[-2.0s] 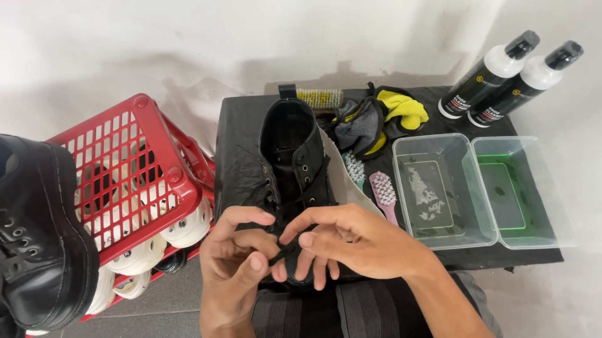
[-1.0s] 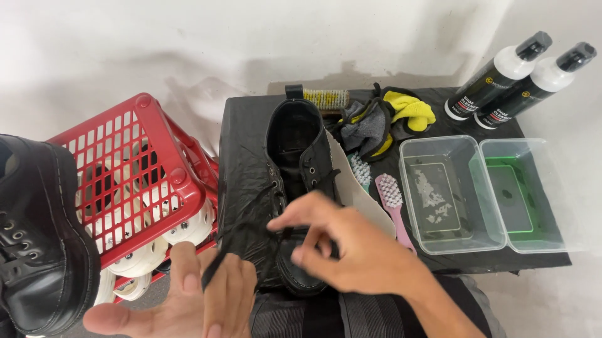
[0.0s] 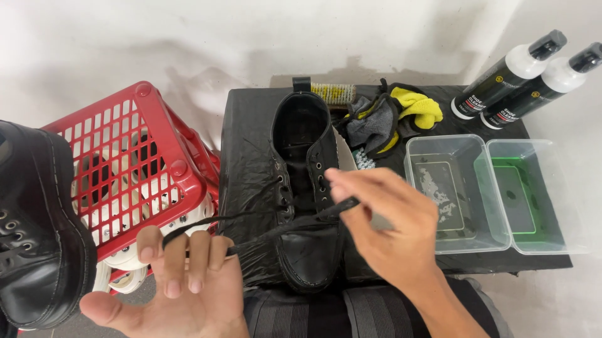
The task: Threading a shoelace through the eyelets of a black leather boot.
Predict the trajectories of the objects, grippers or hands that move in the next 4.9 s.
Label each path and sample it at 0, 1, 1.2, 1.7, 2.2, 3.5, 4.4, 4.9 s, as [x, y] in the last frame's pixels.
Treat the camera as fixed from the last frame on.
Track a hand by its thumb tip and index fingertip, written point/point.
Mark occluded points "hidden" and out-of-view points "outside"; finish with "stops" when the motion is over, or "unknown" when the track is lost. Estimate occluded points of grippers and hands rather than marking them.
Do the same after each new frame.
black shoelace: [280, 229] [321, 221] [320, 216] [323, 215] [332, 218] [305, 202] [304, 214] [315, 203]
left hand: [86, 304]/[151, 263] [328, 235]/[322, 223] [322, 228]/[321, 244] [325, 225]/[309, 191] [333, 223]/[292, 173] [302, 200]/[306, 189] [296, 186]/[302, 199] [311, 195]/[314, 187]
right hand: [343, 191]/[334, 176] [312, 210]/[307, 209] [306, 214]/[308, 190] [307, 223]/[312, 171] [324, 225]/[319, 225] [310, 203]/[304, 208] [332, 223]/[330, 210] [316, 206]/[313, 209]

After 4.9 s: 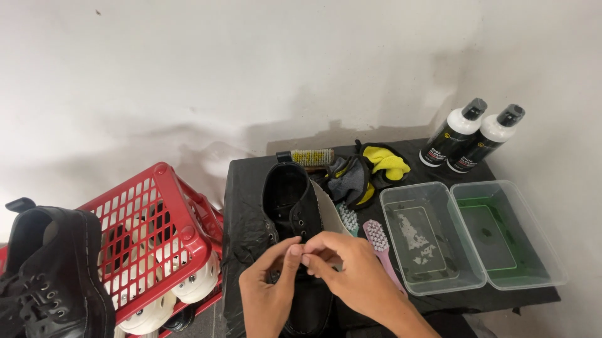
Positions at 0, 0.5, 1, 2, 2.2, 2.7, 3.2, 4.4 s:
black shoelace: [301, 254] [278, 248] [289, 245] [297, 235] [298, 233] stops
left hand: [297, 248]/[301, 240] [274, 247]/[273, 230] [296, 246]/[293, 238] [299, 234]/[301, 229] [298, 238]/[303, 221] [300, 231]/[300, 225] [296, 230]/[299, 222] [292, 228]/[294, 223]
right hand: [300, 257]/[299, 261] [295, 243]/[305, 220] [303, 248]/[308, 220] [312, 245]/[308, 219] stops

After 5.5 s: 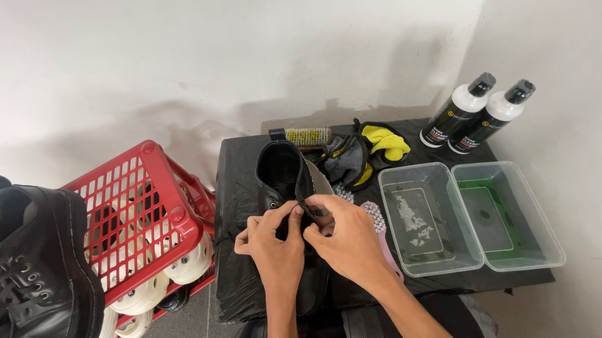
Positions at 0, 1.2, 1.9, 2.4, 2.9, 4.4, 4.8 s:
black shoelace: [300, 207] [298, 209] [298, 210] [303, 205] [302, 204] [314, 191] [317, 196]
right hand: [312, 228]/[305, 203] [308, 228]/[304, 204] [307, 230]/[304, 204] [311, 212]/[306, 207] [314, 206]/[311, 208] [322, 199]/[315, 188] [307, 203]/[304, 203]

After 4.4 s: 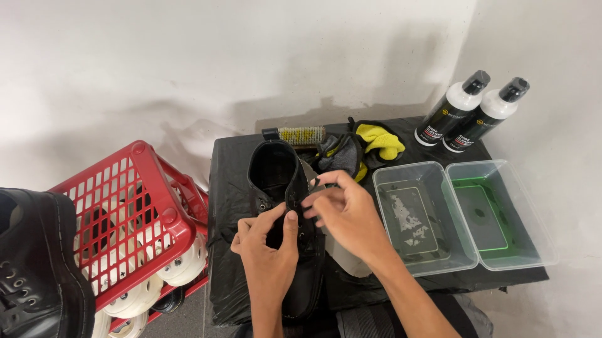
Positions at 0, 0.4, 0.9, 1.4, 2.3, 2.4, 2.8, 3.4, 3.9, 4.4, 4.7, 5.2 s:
black shoelace: [309, 192] [311, 196] [339, 179] [301, 194] [320, 189] [320, 194] [305, 207] [307, 207] [306, 206] [305, 201] [299, 200] [311, 207]
left hand: [296, 216]/[294, 207] [287, 213]/[294, 212] [287, 214]/[292, 210] [290, 215]/[295, 208] [291, 208]/[295, 203] [292, 208]/[297, 204] [292, 207]/[297, 204] [294, 202]/[292, 194] [294, 205]/[296, 199] [293, 204]/[297, 199] [293, 204]/[296, 199] [298, 203]/[298, 200]
right hand: [316, 199]/[309, 188] [301, 204]/[298, 204] [329, 180]/[322, 184] [298, 199]/[300, 185] [314, 198]/[335, 183] [314, 203]/[339, 170] [307, 214]/[305, 213] [311, 213]/[313, 211] [307, 209]/[310, 213] [306, 207]/[304, 199] [302, 203]/[301, 208] [315, 213]/[315, 222]

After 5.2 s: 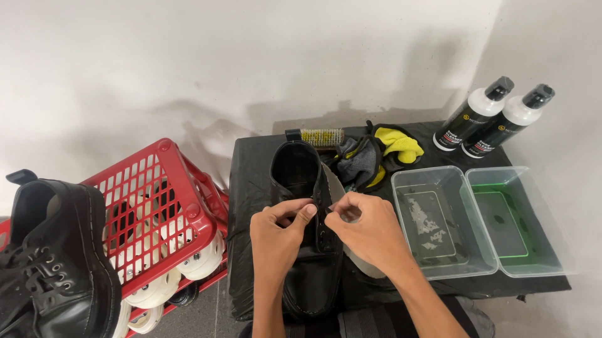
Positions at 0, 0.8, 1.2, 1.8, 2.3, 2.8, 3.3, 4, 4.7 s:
right hand: [330, 217]/[330, 226] [322, 207]/[322, 197] [325, 213]/[324, 220] [327, 211]/[322, 215] [322, 210]/[321, 200] [325, 208]/[323, 203] [322, 214]/[325, 215] [328, 207]/[321, 210] [329, 217]/[325, 222]

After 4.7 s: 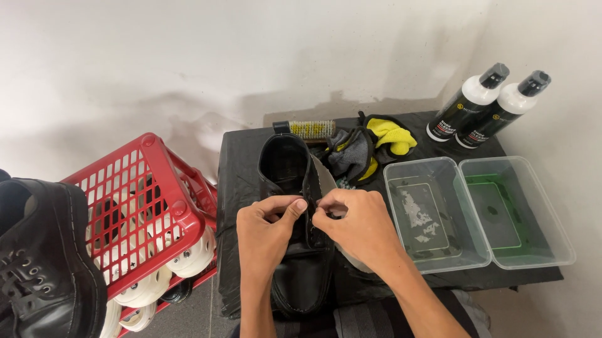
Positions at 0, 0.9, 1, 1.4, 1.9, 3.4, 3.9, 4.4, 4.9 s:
right hand: [318, 212]/[315, 217] [317, 208]/[312, 212] [313, 205]/[312, 202] [315, 209]/[313, 212] [314, 210]/[314, 210] [319, 214]/[316, 223] [315, 205]/[313, 205] [315, 208]/[313, 214] [316, 213]/[316, 217]

